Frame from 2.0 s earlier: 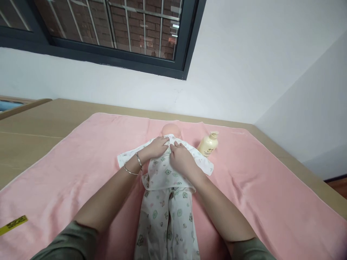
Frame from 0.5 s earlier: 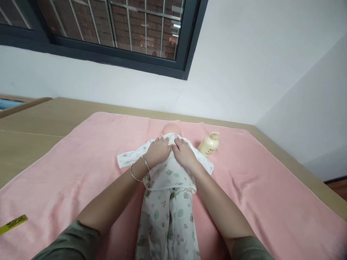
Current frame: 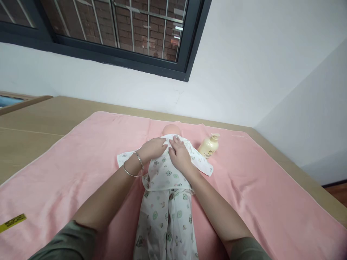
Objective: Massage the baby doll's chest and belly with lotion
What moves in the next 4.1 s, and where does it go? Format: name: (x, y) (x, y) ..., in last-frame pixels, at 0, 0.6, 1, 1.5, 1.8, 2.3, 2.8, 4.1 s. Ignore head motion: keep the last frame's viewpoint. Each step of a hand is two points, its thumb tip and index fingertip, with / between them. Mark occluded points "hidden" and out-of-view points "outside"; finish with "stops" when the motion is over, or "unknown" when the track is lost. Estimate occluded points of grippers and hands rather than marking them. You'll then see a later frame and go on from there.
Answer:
left hand: (166, 144)/(167, 143) (163, 142)/(165, 143) (175, 145)/(178, 140) (203, 126)/(207, 130) (200, 128)/(204, 133) (183, 146)/(188, 141) (176, 143)/(182, 138) (159, 163)/(177, 151)
right hand: (172, 146)/(170, 138) (173, 148)/(170, 139) (188, 141)/(181, 131) (211, 141)/(210, 133) (213, 140)/(209, 138) (209, 136)/(208, 138) (198, 138)/(201, 127) (135, 256)/(159, 195)

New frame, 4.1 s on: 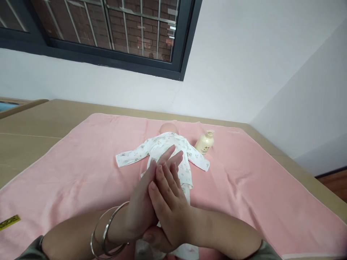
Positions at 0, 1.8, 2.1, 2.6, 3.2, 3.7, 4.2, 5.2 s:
left hand: (154, 157)/(172, 146) (182, 168)/(181, 142) (157, 148)/(178, 150) (160, 137)/(162, 132) (163, 146)/(165, 139) (162, 147)/(165, 140) (162, 147)/(165, 141) (165, 144)/(164, 138)
right hand: (134, 240)/(154, 184) (154, 215)/(155, 165) (146, 211)/(151, 166) (171, 151)/(164, 141) (167, 152)/(163, 142) (168, 150)/(164, 141) (168, 151)/(166, 140) (170, 150)/(172, 141)

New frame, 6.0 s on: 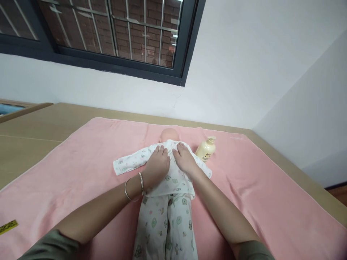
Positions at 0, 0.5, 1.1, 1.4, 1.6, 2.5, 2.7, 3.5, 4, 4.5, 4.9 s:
left hand: (168, 157)/(169, 150) (165, 150)/(166, 144) (166, 151)/(167, 145) (168, 155)/(168, 148) (168, 155)/(169, 149) (166, 152)/(165, 144) (167, 153)/(166, 144) (168, 156)/(168, 147) (166, 152)/(165, 145) stops
right hand: (173, 148)/(175, 144) (170, 152)/(172, 144) (169, 155)/(172, 146) (172, 152)/(173, 145) (172, 153)/(175, 145) (170, 156)/(168, 150) (172, 151)/(174, 142) (173, 152)/(172, 145) (173, 152)/(172, 146) (170, 157)/(170, 148) (172, 149)/(173, 140)

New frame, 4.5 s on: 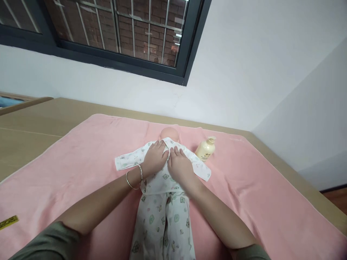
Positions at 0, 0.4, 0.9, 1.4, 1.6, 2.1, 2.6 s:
left hand: (167, 149)/(166, 142) (164, 150)/(165, 142) (164, 150)/(164, 144) (155, 138)/(160, 138) (137, 127)/(144, 125) (142, 131)/(149, 128) (165, 140)/(178, 143)
right hand: (170, 155)/(171, 146) (173, 148)/(173, 139) (168, 152)/(167, 143) (167, 151)/(164, 141) (168, 150)/(168, 134) (179, 146)/(177, 130) (216, 145)/(219, 132)

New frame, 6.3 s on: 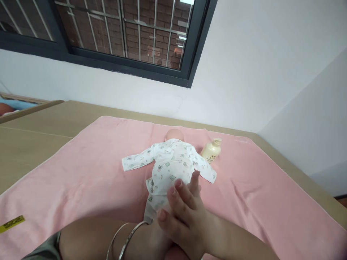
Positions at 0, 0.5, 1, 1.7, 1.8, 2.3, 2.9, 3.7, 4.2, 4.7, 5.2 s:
right hand: outside/(143, 208) (149, 230)/(151, 175) (170, 158)/(167, 150) (175, 153)/(172, 145) (175, 152)/(174, 144) (175, 153)/(176, 144) (178, 150)/(179, 143) (176, 155)/(177, 147) (178, 150)/(177, 143) (177, 151)/(176, 142) (175, 155)/(176, 147)

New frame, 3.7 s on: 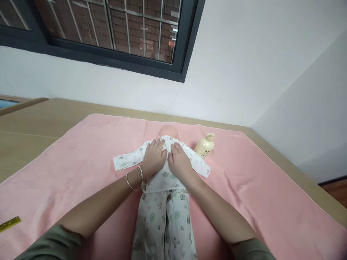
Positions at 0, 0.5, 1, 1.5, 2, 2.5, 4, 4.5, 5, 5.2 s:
right hand: (170, 152)/(171, 143) (171, 146)/(171, 139) (170, 147)/(170, 139) (168, 152)/(169, 143) (172, 148)/(170, 140) (172, 147)/(172, 139) (171, 152)/(170, 144) (172, 148)/(172, 140) (175, 147)/(173, 142) (175, 147)/(174, 142)

